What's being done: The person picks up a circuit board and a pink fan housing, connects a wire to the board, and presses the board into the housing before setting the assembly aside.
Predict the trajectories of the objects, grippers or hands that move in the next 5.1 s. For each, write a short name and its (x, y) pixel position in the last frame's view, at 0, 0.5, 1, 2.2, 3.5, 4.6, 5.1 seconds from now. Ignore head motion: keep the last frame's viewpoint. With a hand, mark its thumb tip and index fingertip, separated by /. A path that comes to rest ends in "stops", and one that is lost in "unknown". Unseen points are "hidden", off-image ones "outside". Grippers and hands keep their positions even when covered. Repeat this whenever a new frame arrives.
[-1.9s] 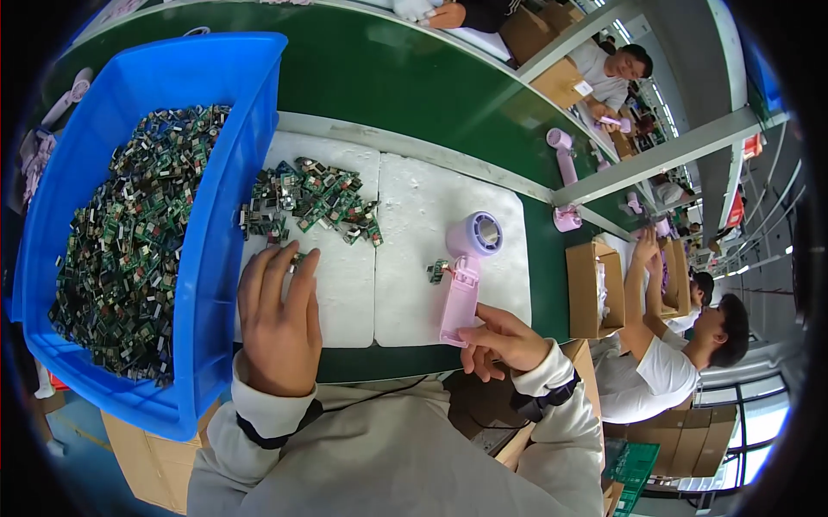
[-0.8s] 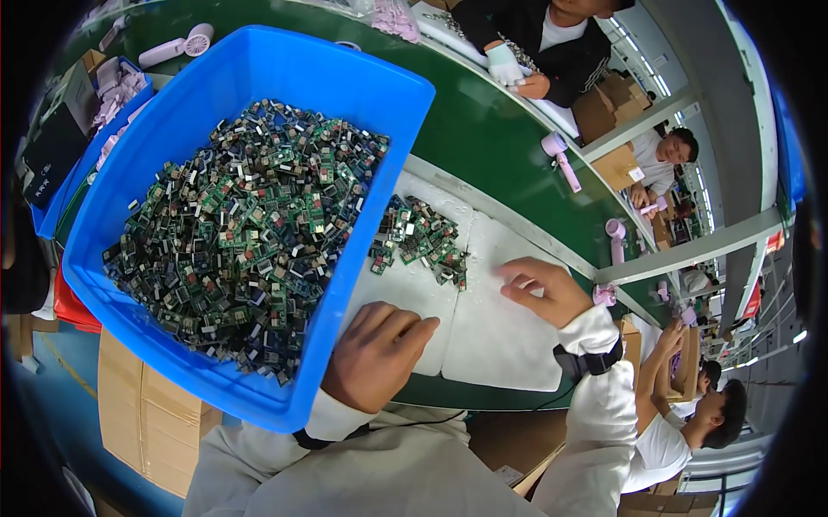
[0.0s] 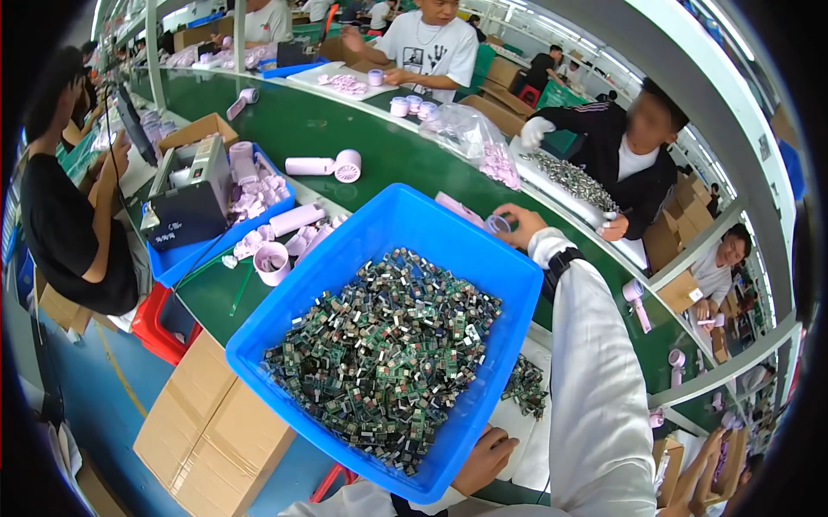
pink handheld fan housing: (476, 217) (599, 375) (574, 457) (578, 461) (580, 454) (576, 463) (573, 466)
small green circuit board: hidden hidden (548, 479) (566, 434) stops
left hand: (507, 454)/(517, 443) (495, 454)/(508, 444) (533, 480)/(546, 472) (550, 449)/(562, 433) (545, 460)/(542, 453) (537, 460)/(536, 453) (539, 456)/(535, 451)
right hand: (491, 240)/(494, 214) (622, 393)/(628, 361) (565, 473)/(568, 451) (560, 462)/(565, 454) (558, 465)/(561, 455) stops

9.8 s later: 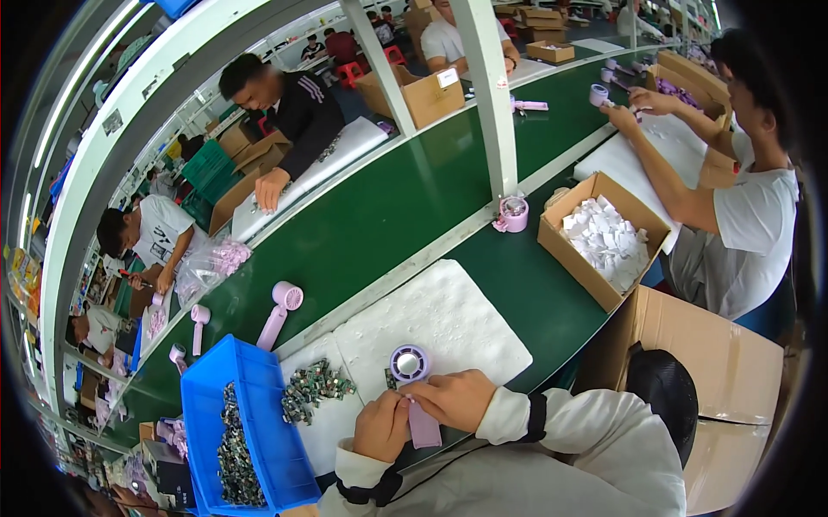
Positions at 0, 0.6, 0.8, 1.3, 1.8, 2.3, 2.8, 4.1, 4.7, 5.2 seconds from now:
pink handheld fan housing: (415, 394) (431, 392) (431, 392) (433, 396) (439, 391) (441, 390) (435, 392) (439, 401) (434, 393) (437, 394)
small green circuit board: (391, 379) (391, 379) (391, 379) (391, 379) (391, 379) (393, 383) (408, 399) (414, 411) (411, 402) (416, 402)
left hand: (403, 399)/(402, 404) (420, 411)/(414, 410) (420, 409)/(414, 408) (421, 413)/(415, 413) (415, 405)/(414, 411) (400, 381)/(391, 367) (405, 406)/(402, 385) (411, 423)/(414, 406) (406, 412)/(408, 392) (413, 411)/(413, 391)
right hand: (419, 400)/(411, 390) (427, 398)/(418, 390) (428, 396)/(417, 390) (433, 398)/(420, 391) (436, 401)/(427, 392) (431, 401)/(427, 396) (425, 394)/(423, 391) (429, 407)/(426, 400) (432, 400)/(420, 393) (436, 398)/(429, 391)

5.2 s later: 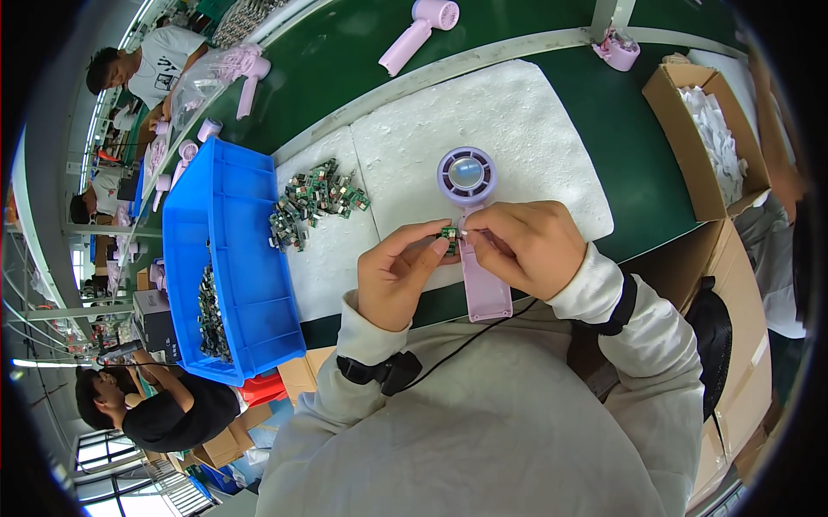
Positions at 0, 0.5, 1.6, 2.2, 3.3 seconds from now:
pink handheld fan housing: (476, 233) (474, 229) (481, 229) (551, 145) (414, 17)
small green circuit board: (450, 239) (451, 238) (462, 237) (540, 114) hidden
left hand: (441, 251)/(446, 221) (441, 250)/(446, 222) (452, 263)/(455, 234) (357, 258)/(317, 232) (370, 247)/(355, 232)
right hand: (478, 239)/(472, 227) (482, 240)/(478, 226) (474, 246)/(476, 233) (563, 118)/(557, 131) (326, 68)/(328, 41)

